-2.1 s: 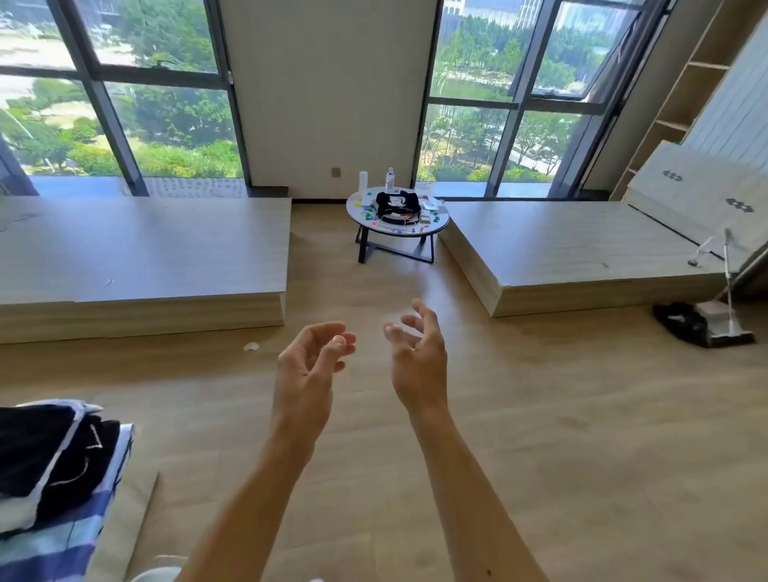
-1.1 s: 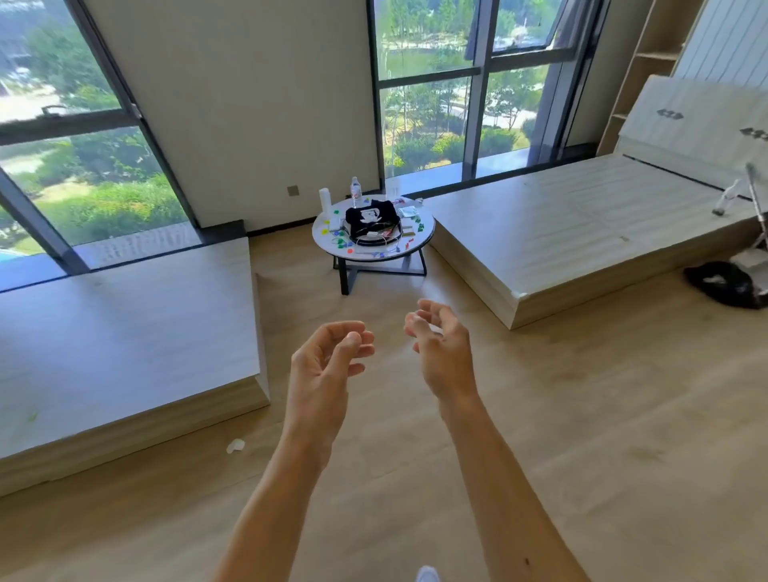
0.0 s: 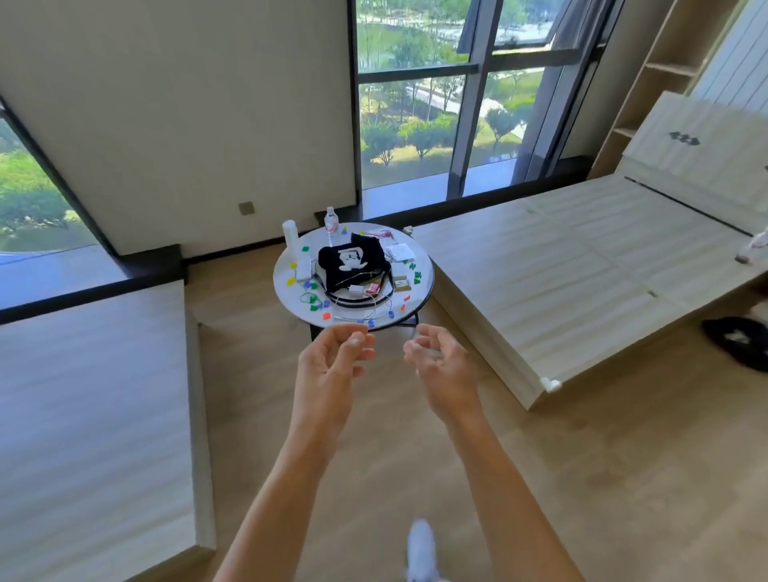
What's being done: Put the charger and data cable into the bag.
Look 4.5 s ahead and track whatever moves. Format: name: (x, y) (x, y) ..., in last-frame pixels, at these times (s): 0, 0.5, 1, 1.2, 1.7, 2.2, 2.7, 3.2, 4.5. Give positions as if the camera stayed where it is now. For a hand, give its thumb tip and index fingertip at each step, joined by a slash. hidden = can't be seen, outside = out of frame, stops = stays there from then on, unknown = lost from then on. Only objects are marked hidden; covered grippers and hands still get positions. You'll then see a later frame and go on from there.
white charger with cable: (356, 290) (356, 290) (356, 290) (356, 290) (356, 290) (355, 287) (356, 292) (352, 286) (345, 252)
left hand: (356, 337)/(367, 333) (345, 222)/(353, 222) (337, 200)/(343, 200) (333, 196)/(339, 196) (337, 224)/(341, 223) (342, 259)/(344, 260) (355, 267)/(353, 268) (353, 268)/(352, 269) (343, 262)/(344, 262)
right hand: (407, 342)/(413, 329) (378, 237)/(379, 234) (364, 224)/(366, 219) (363, 218)/(367, 219) (359, 245)/(362, 244) (350, 285)/(350, 278) (355, 299)/(359, 285) (353, 289)/(356, 284) (344, 257)/(344, 256)

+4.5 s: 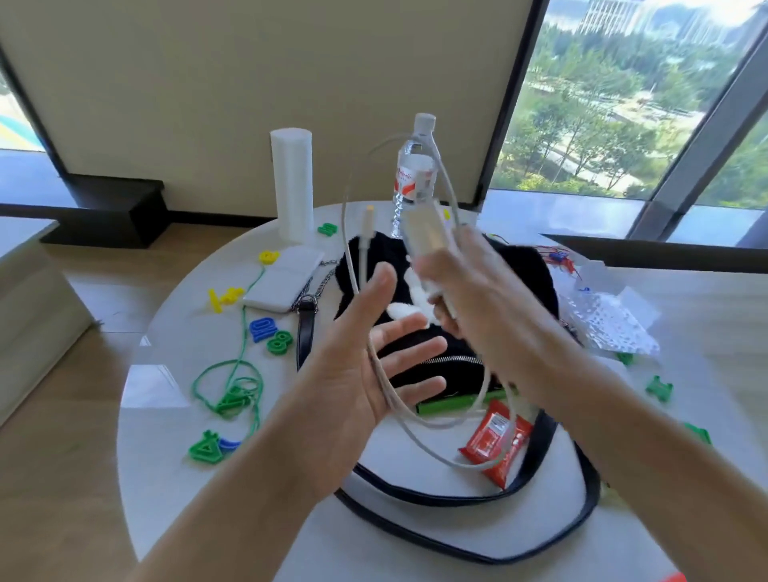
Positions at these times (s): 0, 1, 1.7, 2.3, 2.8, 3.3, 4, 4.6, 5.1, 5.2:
black plush bag with white bear: (438, 310) (438, 310) (438, 310) (431, 311) (436, 305) (438, 308) (460, 316) (452, 324) stops
white charger with cable: (428, 238) (511, 435) (458, 485) (450, 467) (450, 467) (450, 467) (450, 467) (428, 464) (563, 361) (617, 339)
left hand: (395, 281)/(410, 284) (336, 257)/(349, 267) (487, 394)/(478, 371) (515, 373)/(494, 353) (507, 339)/(491, 351) (346, 356)/(325, 355) (407, 341)/(444, 370) (399, 384)/(420, 396) (417, 263)/(417, 287) (460, 280)/(455, 306)
right hand: (415, 253)/(416, 255) (529, 466)/(486, 410) (482, 553)/(444, 427) (521, 370)/(514, 339) (505, 370)/(506, 336) (524, 348)/(529, 341) (464, 511)/(431, 377) (443, 475)/(446, 464) (515, 396)/(523, 388) (560, 341)/(559, 334)

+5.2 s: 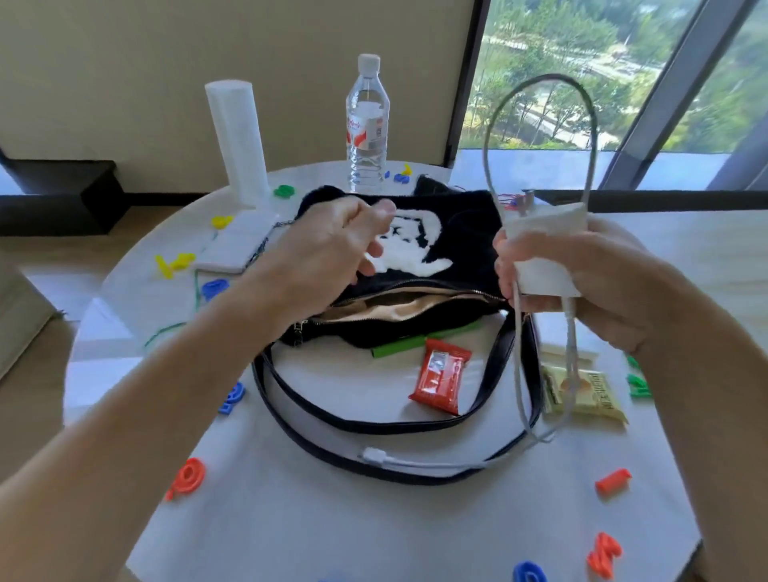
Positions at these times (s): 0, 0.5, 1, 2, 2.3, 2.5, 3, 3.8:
black plush bag with white bear: (402, 264) (402, 264) (402, 264) (400, 257) (381, 243) (383, 238) (369, 239) (348, 251)
white charger with cable: (547, 250) (683, 209) (535, 244) (636, 191) (438, 230) (401, 254) hidden hidden
left hand: (389, 202)/(394, 236) (480, 414)/(469, 411) (476, 251)/(474, 259) (368, 284)/(382, 249) (373, 257)/(400, 208) (381, 255)/(400, 197) (386, 257)/(397, 158) (365, 276)/(381, 228)
right hand: (493, 256)/(493, 252) (633, 195)/(638, 183) (489, 227)/(471, 243) (567, 182)/(604, 144) (391, 248)/(395, 203) (380, 278)/(376, 254) (408, 246)/(419, 219) (374, 283)/(362, 271)

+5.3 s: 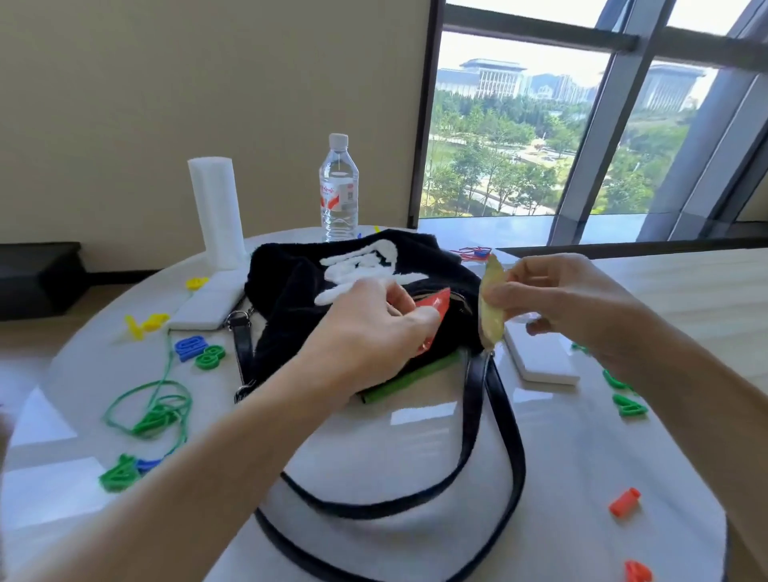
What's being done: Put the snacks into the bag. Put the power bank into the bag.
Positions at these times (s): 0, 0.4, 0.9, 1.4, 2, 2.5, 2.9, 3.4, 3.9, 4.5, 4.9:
black plush bag with white bear: (358, 300) (358, 300) (362, 296) (350, 302) (361, 292) (375, 305) (377, 307) (368, 308) (352, 297) (346, 301) (360, 311)
red snack packet: (432, 312) (437, 269) (461, 282) (404, 296) (373, 310) (351, 320) stops
yellow snack packet: (491, 300) (458, 279) (480, 250) (414, 266) hidden hidden hidden hidden hidden hidden hidden
white power bank: (540, 353) (540, 353) (540, 353) (540, 353) (540, 353) (540, 353) (535, 353) (537, 263) hidden hidden hidden
green pen: (410, 378) (410, 378) (410, 378) (410, 378) (410, 378) (410, 378) (410, 378) (410, 378) (410, 378) (410, 378) (385, 388)
left hand: (435, 311)/(423, 316) (424, 275)/(441, 270) (373, 323)/(384, 332) (336, 317)/(340, 274) (327, 320)/(354, 251) (339, 345)/(358, 294) (331, 331)/(351, 330) (331, 311)/(334, 286) (329, 312)/(353, 241) (344, 327)/(353, 251) (332, 333)/(347, 258)
right hand: (484, 292)/(499, 307) (443, 270)/(446, 277) (474, 272)/(473, 246) (421, 302)/(426, 293) (341, 302)/(333, 293) (502, 305)/(535, 306) (498, 349)/(541, 340) (512, 254)/(531, 264) (334, 310)/(348, 300) (348, 321)/(339, 313) (416, 384)/(375, 380)

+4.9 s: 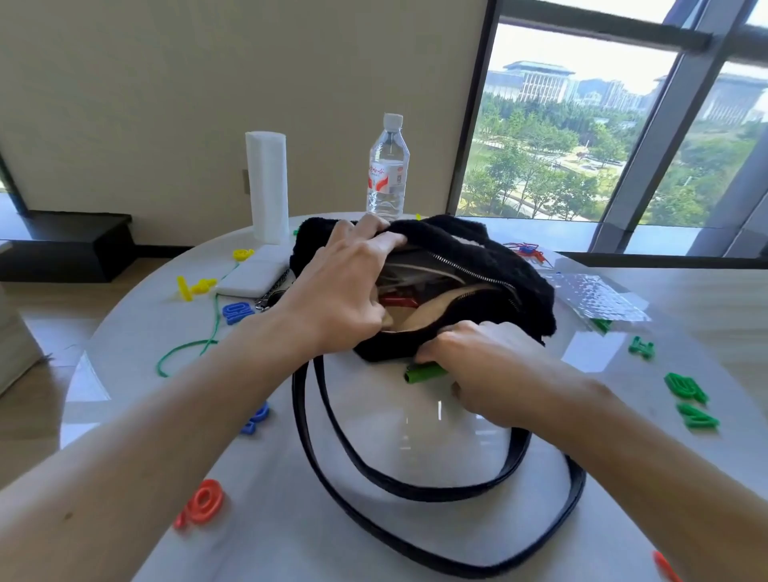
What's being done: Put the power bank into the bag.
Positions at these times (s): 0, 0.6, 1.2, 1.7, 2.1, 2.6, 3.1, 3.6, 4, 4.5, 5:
black plush bag with white bear: (420, 282) (410, 285) (404, 282) (420, 291) (420, 291) (420, 291) (420, 291) (422, 292) (424, 270) (407, 269) (432, 288)
white power bank: (256, 271) (256, 271) (256, 271) (263, 263) (259, 260) (302, 189) (487, 206) (496, 202) (421, 247) hidden hidden
green pen: (430, 371) (441, 256) hidden hidden hidden hidden hidden hidden hidden hidden (429, 319)
left hand: (383, 307)/(403, 232) (388, 317)/(396, 232) (377, 292)/(384, 296) (263, 275)/(244, 276) (291, 263)/(250, 270) (311, 178)/(307, 217) (471, 250)/(437, 219) (374, 294)/(364, 270) (377, 272)/(389, 223) (376, 287)/(400, 214) (392, 327)/(394, 301)
right hand: (464, 369)/(420, 362) (434, 253)/(431, 236) (430, 320)/(431, 319) (387, 306)/(396, 307) (390, 299)/(398, 295) (384, 252)/(394, 270) (492, 210)/(494, 200) (500, 236)/(505, 208) (451, 270)/(456, 267) (406, 252)/(390, 245) (540, 235)/(545, 241)

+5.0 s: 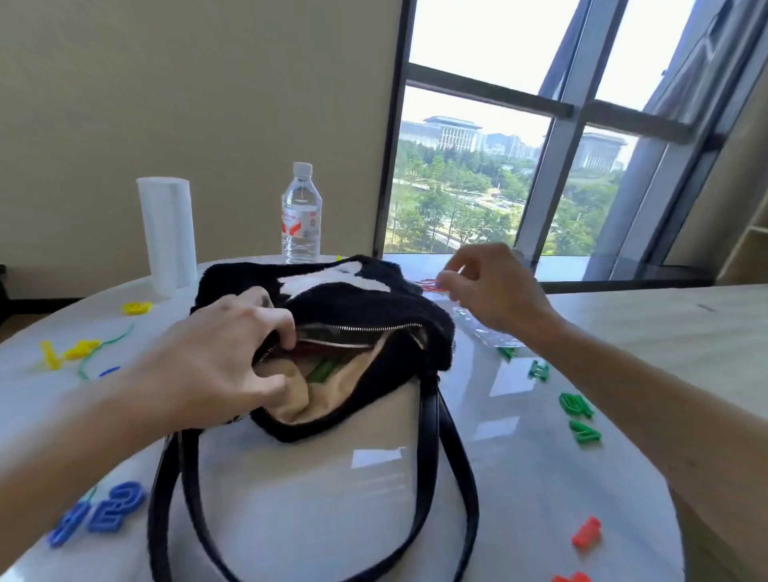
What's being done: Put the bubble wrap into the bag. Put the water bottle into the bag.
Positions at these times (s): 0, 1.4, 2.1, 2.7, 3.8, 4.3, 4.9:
black plush bag with white bear: (330, 336) (319, 342) (312, 322) (318, 335) (267, 300) (284, 317) (281, 329)
clear bubble wrap sheet: (490, 330) (404, 299) (310, 307) hidden hidden hidden hidden
clear plastic water bottle: (301, 216) (301, 216) (301, 216) (301, 216) (300, 219) (302, 144) (336, 285)
left hand: (292, 379)/(295, 351) (254, 338)/(291, 297) (265, 309)/(311, 244) (260, 331)/(309, 271) (295, 354)/(285, 328) (277, 365)/(258, 354) (277, 270)/(279, 281)
right hand: (438, 275)/(444, 281) (428, 318)/(406, 276) (307, 316)/(295, 302) (292, 348)/(299, 344) (278, 232)/(315, 216) (281, 153)/(323, 131) (323, 343)/(362, 241)

